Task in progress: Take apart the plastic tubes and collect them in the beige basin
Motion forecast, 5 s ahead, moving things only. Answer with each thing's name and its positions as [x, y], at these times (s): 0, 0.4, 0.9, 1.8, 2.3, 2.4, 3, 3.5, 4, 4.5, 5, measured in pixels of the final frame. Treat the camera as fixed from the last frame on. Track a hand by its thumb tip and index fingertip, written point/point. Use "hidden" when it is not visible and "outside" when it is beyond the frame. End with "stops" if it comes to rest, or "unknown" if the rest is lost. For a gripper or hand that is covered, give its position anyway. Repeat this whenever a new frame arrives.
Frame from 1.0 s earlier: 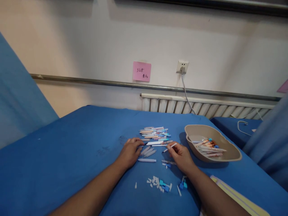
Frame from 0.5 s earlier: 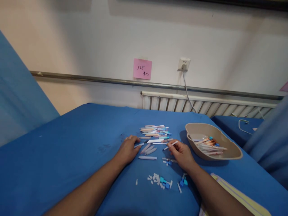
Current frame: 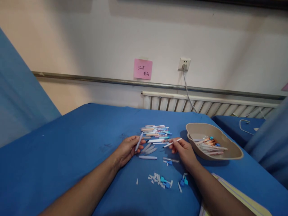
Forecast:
gray-blue tapered pen barrel: [139, 142] [151, 151] [152, 153] [152, 167] [152, 167] [152, 167] [153, 160] [152, 160] [152, 160] [151, 159] [150, 158]
white pen refill: [172, 143] [171, 143] [170, 144] [163, 154] [162, 155] [164, 153] [163, 146] [160, 144] [161, 144] [159, 142] [158, 141]
pink patterned pen tube: [174, 161] [174, 161] [174, 161] [174, 161] [174, 161] [174, 161] [174, 161] [171, 158] [169, 155] [175, 148] [174, 148]
left hand: [143, 138]/[144, 141] [154, 150]/[152, 152] [156, 153]/[154, 154] [159, 157]/[159, 163] [160, 158]/[160, 163] [161, 159]/[162, 162] [158, 155]/[159, 155] [157, 153]/[159, 154] [157, 153]/[159, 155] [155, 151]/[157, 151] [155, 150]/[157, 150]
right hand: [173, 139]/[169, 143] [175, 139]/[173, 142] [175, 140]/[173, 143] [168, 145]/[169, 149] [164, 149]/[167, 153] [166, 146]/[168, 151] [170, 152]/[173, 153] [173, 160]/[170, 157] [172, 158]/[170, 155] [177, 144]/[176, 144] [176, 146]/[173, 142]

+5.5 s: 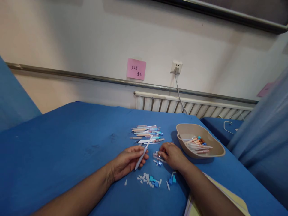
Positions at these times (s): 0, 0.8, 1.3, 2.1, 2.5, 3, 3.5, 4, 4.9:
gray-blue tapered pen barrel: [140, 160] [140, 160] [140, 161] [144, 160] [145, 161] [143, 157] [142, 153] [141, 151] [148, 157]
white pen refill: [149, 142] [149, 145] [149, 145] [155, 154] hidden hidden hidden hidden hidden
light blue upper pen tube: hidden hidden hidden [165, 148] [157, 155] [157, 154] [158, 151] stops
pink patterned pen tube: [158, 155] [155, 163] [157, 165] stops
pink patterned pen tube: [160, 160] [160, 170] stops
left hand: [146, 152]/[147, 153] [146, 152]/[146, 153] [146, 153]/[146, 154] [151, 159]/[150, 160] [151, 160]/[151, 161] [150, 156]/[150, 153] [147, 149]/[146, 154] [147, 155]/[145, 147] [149, 158]/[147, 156]
right hand: [159, 153]/[161, 153] [157, 161]/[159, 158] [162, 153]/[161, 152] [160, 149]/[161, 146] [154, 160]/[153, 156] [154, 157]/[153, 156] [156, 154]/[155, 152] [157, 152]/[156, 151] [156, 154]/[157, 148]

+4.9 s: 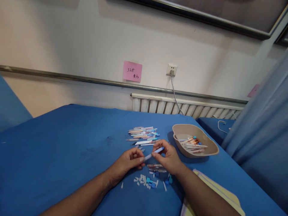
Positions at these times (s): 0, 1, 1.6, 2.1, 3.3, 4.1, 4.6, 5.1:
gray-blue tapered pen barrel: [144, 159] [135, 164] [128, 155] [129, 156] [129, 159] [140, 155] [145, 157] [144, 158]
light blue upper pen tube: [157, 152] [147, 148] [136, 139] [137, 140] [139, 143] [146, 150] [150, 152] [151, 153]
pink patterned pen tube: [158, 170] [154, 171] [150, 159] stops
bunch of small white and blue pen parts: [146, 182] [145, 182] [151, 168] hidden [152, 165] stops
teal pen topper: [171, 180] [176, 161] [175, 161] [175, 161] hidden hidden hidden hidden
short white plastic rod: [165, 187] [165, 187] [165, 187] hidden hidden [159, 146] [161, 144] [158, 146]
left hand: [146, 160]/[143, 158] [144, 153]/[143, 157] [136, 143]/[135, 145] [137, 145]/[137, 147] [139, 147]/[137, 150] [145, 155]/[143, 156] [147, 157]/[147, 156] [148, 159]/[147, 158]
right hand: [153, 155]/[154, 149] [158, 184]/[158, 169] [123, 205]/[122, 195] [139, 167]/[139, 164] [170, 156]/[168, 155] [162, 144]/[161, 142] stops

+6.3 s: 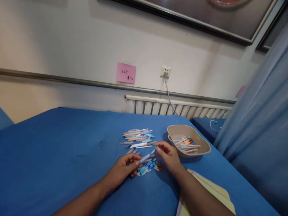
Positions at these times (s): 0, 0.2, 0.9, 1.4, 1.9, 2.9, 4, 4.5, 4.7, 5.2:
gray-blue tapered pen barrel: [139, 163] [138, 161] [138, 161] [136, 159] [131, 164] [140, 163] [140, 164] [140, 165] [140, 163] [139, 162]
light blue upper pen tube: [146, 158] [145, 156] [144, 155] [142, 152] [141, 150] [146, 157] [147, 159] [147, 161] [146, 158] [146, 155]
short white plastic rod: [153, 151] [154, 150] [159, 159] [160, 160] hidden hidden hidden hidden hidden hidden
brown pen topper: [160, 166] [160, 166] [160, 166] [160, 166] [160, 166] [157, 150] [154, 153] [153, 156] [154, 152] [154, 147]
left hand: [142, 162]/[142, 161] [142, 160]/[142, 159] [142, 159]/[141, 158] [140, 156]/[140, 157] [138, 155]/[138, 155] [144, 163]/[144, 161] [144, 164]/[144, 163] [144, 165]/[144, 165] [143, 164]/[144, 163] [144, 164]/[144, 161]
right hand: [157, 149]/[154, 145] [158, 148]/[155, 145] [161, 154]/[160, 155] [160, 152]/[158, 151] [163, 154]/[163, 157] [157, 150]/[158, 149] [155, 153]/[157, 150] [152, 155]/[155, 154] [156, 149]/[155, 148] [161, 142]/[157, 147]

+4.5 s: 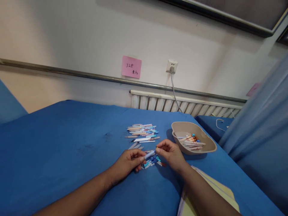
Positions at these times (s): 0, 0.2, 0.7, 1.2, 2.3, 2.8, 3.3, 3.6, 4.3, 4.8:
gray-blue tapered pen barrel: [144, 158] [143, 156] [142, 155] [175, 135] hidden hidden hidden hidden [136, 156] [138, 153]
light blue upper pen tube: [150, 154] [150, 152] [149, 149] [183, 132] hidden hidden [159, 152] [159, 150] [141, 151] [144, 149]
brown pen topper: [157, 151] [157, 146] [157, 141] [193, 128] hidden hidden hidden hidden hidden [153, 145]
left hand: [147, 159]/[147, 159] [146, 157]/[147, 156] [147, 157]/[147, 155] [179, 136]/[177, 136] unknown
right hand: [156, 149]/[158, 148] [160, 144]/[158, 143] [165, 137]/[160, 142] [157, 139]/[155, 142] [204, 137]/[200, 140] [200, 146]/[197, 143] [198, 147]/[197, 147] [189, 147]/[186, 148] [162, 154]/[160, 155] [155, 141]/[154, 146]

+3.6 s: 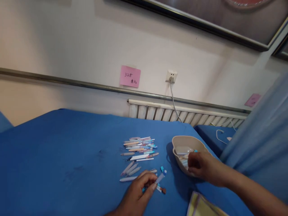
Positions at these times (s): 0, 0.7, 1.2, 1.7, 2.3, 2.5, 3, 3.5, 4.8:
gray-blue tapered pen barrel: hidden [135, 185] [137, 181] [139, 182] [139, 182] [139, 182] [138, 181] [138, 181] [139, 183]
light blue upper pen tube: [161, 177] [141, 179] [144, 176] [146, 176] [146, 177] [146, 177] [145, 176] [145, 175] [146, 178]
left hand: [157, 183]/[161, 185] [138, 188]/[142, 188] [140, 181]/[146, 178] [141, 183]/[147, 179] [141, 183]/[145, 181] [141, 183]/[145, 181] [141, 182]/[145, 180] [140, 182]/[144, 180] [142, 184]/[146, 184]
right hand: [193, 170]/[191, 171] [164, 179]/[161, 180] [157, 165]/[155, 169] [157, 166]/[155, 167] [156, 168]/[154, 168] [156, 169]/[154, 168] [156, 169]/[154, 167] [156, 171]/[153, 166] [157, 169]/[153, 165]

